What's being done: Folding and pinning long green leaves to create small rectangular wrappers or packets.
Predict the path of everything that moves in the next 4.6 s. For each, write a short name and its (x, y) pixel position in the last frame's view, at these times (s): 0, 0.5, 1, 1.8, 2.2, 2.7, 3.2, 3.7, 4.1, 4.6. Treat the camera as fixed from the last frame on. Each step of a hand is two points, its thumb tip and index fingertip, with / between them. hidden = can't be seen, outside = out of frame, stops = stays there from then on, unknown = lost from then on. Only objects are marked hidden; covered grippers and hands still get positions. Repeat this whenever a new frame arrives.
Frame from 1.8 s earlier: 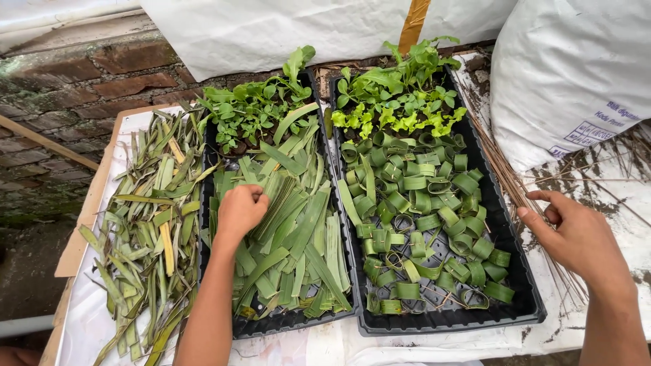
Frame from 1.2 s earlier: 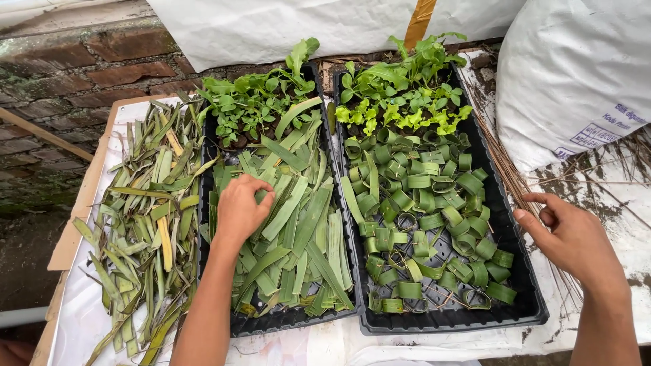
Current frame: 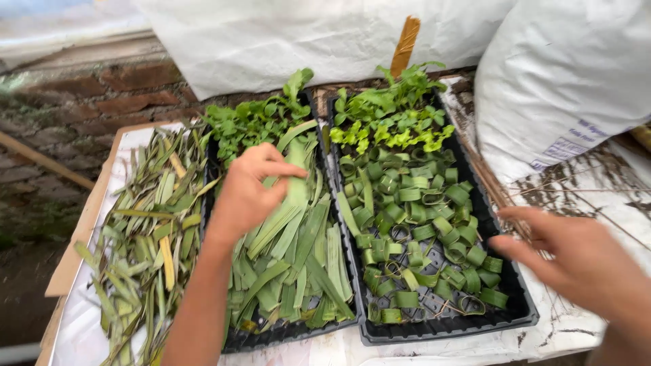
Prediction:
green leaf strip: (295, 175) (419, 187) (415, 209) (426, 208) (426, 193) (418, 191) (415, 194) (398, 189) (398, 188) (406, 196)
left hand: (292, 181)/(308, 177) (402, 216)/(426, 189) (401, 198)/(415, 189) (417, 218)/(424, 210) (421, 212)/(417, 195) (412, 211)/(410, 199) (419, 217)/(429, 194) (403, 206)/(416, 187) (406, 207)/(414, 187) (406, 210)/(413, 203)
right hand: (496, 245)/(493, 220) (439, 229)/(431, 228) (426, 229)/(419, 216) (429, 226)/(418, 224) (431, 205)/(426, 205) (423, 208)/(424, 192) (420, 208)/(420, 202) (462, 202)/(451, 186) (425, 210)/(422, 203) (423, 211)/(422, 210)

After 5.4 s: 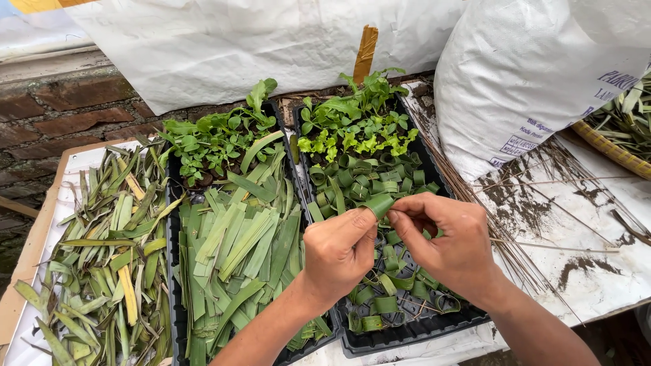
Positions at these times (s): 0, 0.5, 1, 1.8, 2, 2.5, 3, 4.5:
green leaf strip: (378, 205) (384, 203) (387, 210) (386, 203) (389, 209) (393, 224) (398, 222) (385, 203)
thin brown stick: (524, 244) hidden hidden (511, 231) hidden hidden hidden hidden
left hand: (370, 216)/(386, 212) (379, 214)/(394, 203) (380, 221)/(388, 219) (374, 215)/(378, 210) (381, 219)/(385, 215) (386, 232)/(390, 235) (390, 231)/(399, 220) (388, 216)/(388, 220)
right hand: (393, 213)/(387, 213) (400, 212)/(393, 217) (402, 214)/(395, 222) (399, 217)/(398, 217) (400, 221)/(398, 220) (400, 230)/(404, 230) (404, 231)/(402, 229) (400, 206)/(395, 211)

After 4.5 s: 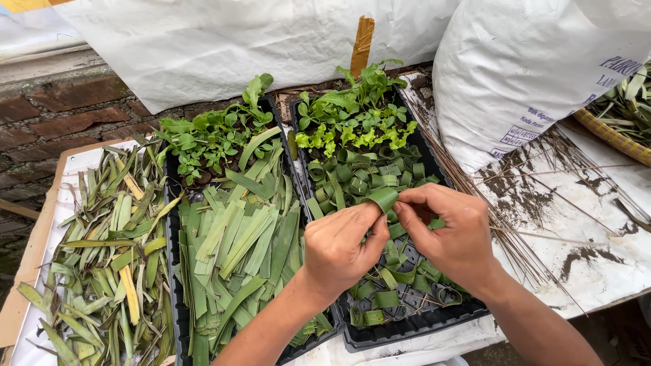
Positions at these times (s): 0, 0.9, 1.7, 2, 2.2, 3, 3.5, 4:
green leaf strip: (382, 198) (378, 204) (379, 209) (382, 204) (380, 203) (385, 214) (368, 198) (364, 192)
thin brown stick: hidden hidden hidden hidden hidden (481, 164) (518, 201) (383, 201)
left hand: (386, 212)/(386, 216) (377, 218)/(380, 219) (378, 219)/(380, 225) (380, 215)/(381, 222) (376, 214)/(376, 221) (384, 228)/(393, 225) (374, 211)/(371, 212) (367, 206)/(365, 223)
right hand: (398, 202)/(393, 207) (399, 213)/(395, 212) (405, 208)/(402, 225) (403, 198)/(397, 219) (402, 202)/(393, 212) (401, 226)/(403, 218) (394, 199)/(395, 200) (398, 203)/(400, 203)

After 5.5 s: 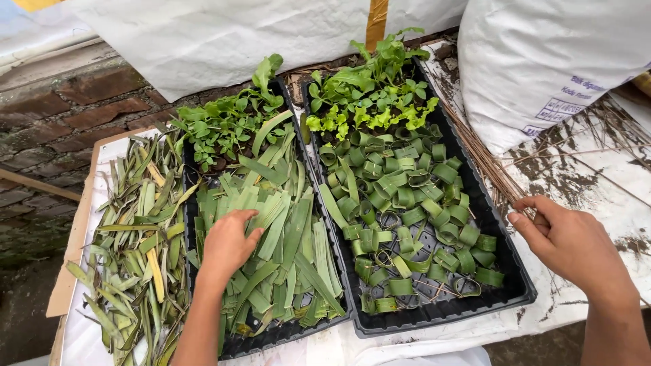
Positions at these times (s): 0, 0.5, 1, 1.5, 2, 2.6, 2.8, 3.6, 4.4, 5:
green leaf strip: (262, 216) (249, 217) (244, 215) (243, 206) (246, 203) (357, 191) (360, 181) (380, 204) (369, 290) (396, 176)
left hand: (261, 230)/(255, 213) (256, 223)/(242, 212) (241, 222)/(227, 202) (263, 218)/(260, 220) (241, 196)/(239, 193) (341, 166)/(337, 146) (351, 176)/(352, 163) (344, 202)/(378, 213) (356, 288)/(360, 287) (385, 184)/(393, 178)
right hand: (515, 218)/(516, 214) (499, 218)/(501, 213) (496, 219)/(498, 214) (495, 220)/(498, 214) (507, 211)/(513, 210) (385, 224)/(369, 225) (380, 207)/(367, 196) (393, 199)/(383, 201) (382, 293)/(380, 284) (416, 216)/(424, 220)

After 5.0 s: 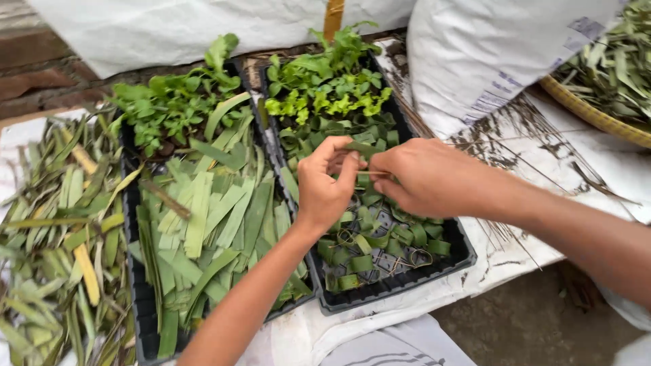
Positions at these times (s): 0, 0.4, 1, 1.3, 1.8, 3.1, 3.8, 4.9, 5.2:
green leaf strip: (361, 151) (343, 156) (333, 157) (332, 154) (324, 155) (328, 161) (329, 162) (317, 159) (318, 158)
thin brown stick: (370, 174) (385, 192) (403, 213) (404, 214) (386, 213) (400, 213) (398, 211) hidden hidden
left hand: (351, 159)/(358, 154) (330, 155)/(335, 145) (319, 148)/(329, 150) (313, 150)/(322, 146) (324, 161)/(326, 164) (324, 171)/(324, 159) (333, 171)/(332, 165) (324, 170)/(326, 161) (324, 168)/(326, 157)
right hand: (380, 189)/(388, 192) (356, 158)/(352, 162) (338, 158)/(331, 158) (338, 158)/(336, 156) (331, 160)/(333, 162) (332, 165)/(331, 155) (336, 168)/(334, 158) (336, 168)/(331, 171) (336, 167)/(337, 171)

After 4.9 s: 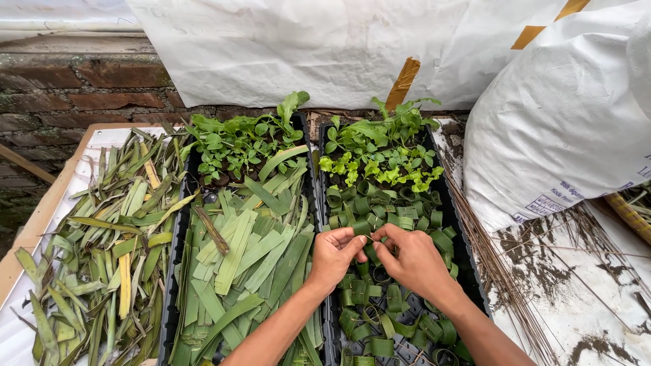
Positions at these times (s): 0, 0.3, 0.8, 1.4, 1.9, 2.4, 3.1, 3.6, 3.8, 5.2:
green leaf strip: (362, 229) (364, 228) (364, 224) (369, 231) (367, 227) (364, 229) (364, 238) stops
left hand: (366, 240)/(370, 230) (367, 238)/(371, 228) (359, 234)/(363, 244) (365, 237)/(373, 233) (365, 235)/(368, 228) (359, 238)/(363, 226) (359, 246)/(368, 238) (359, 248)/(363, 250) stops

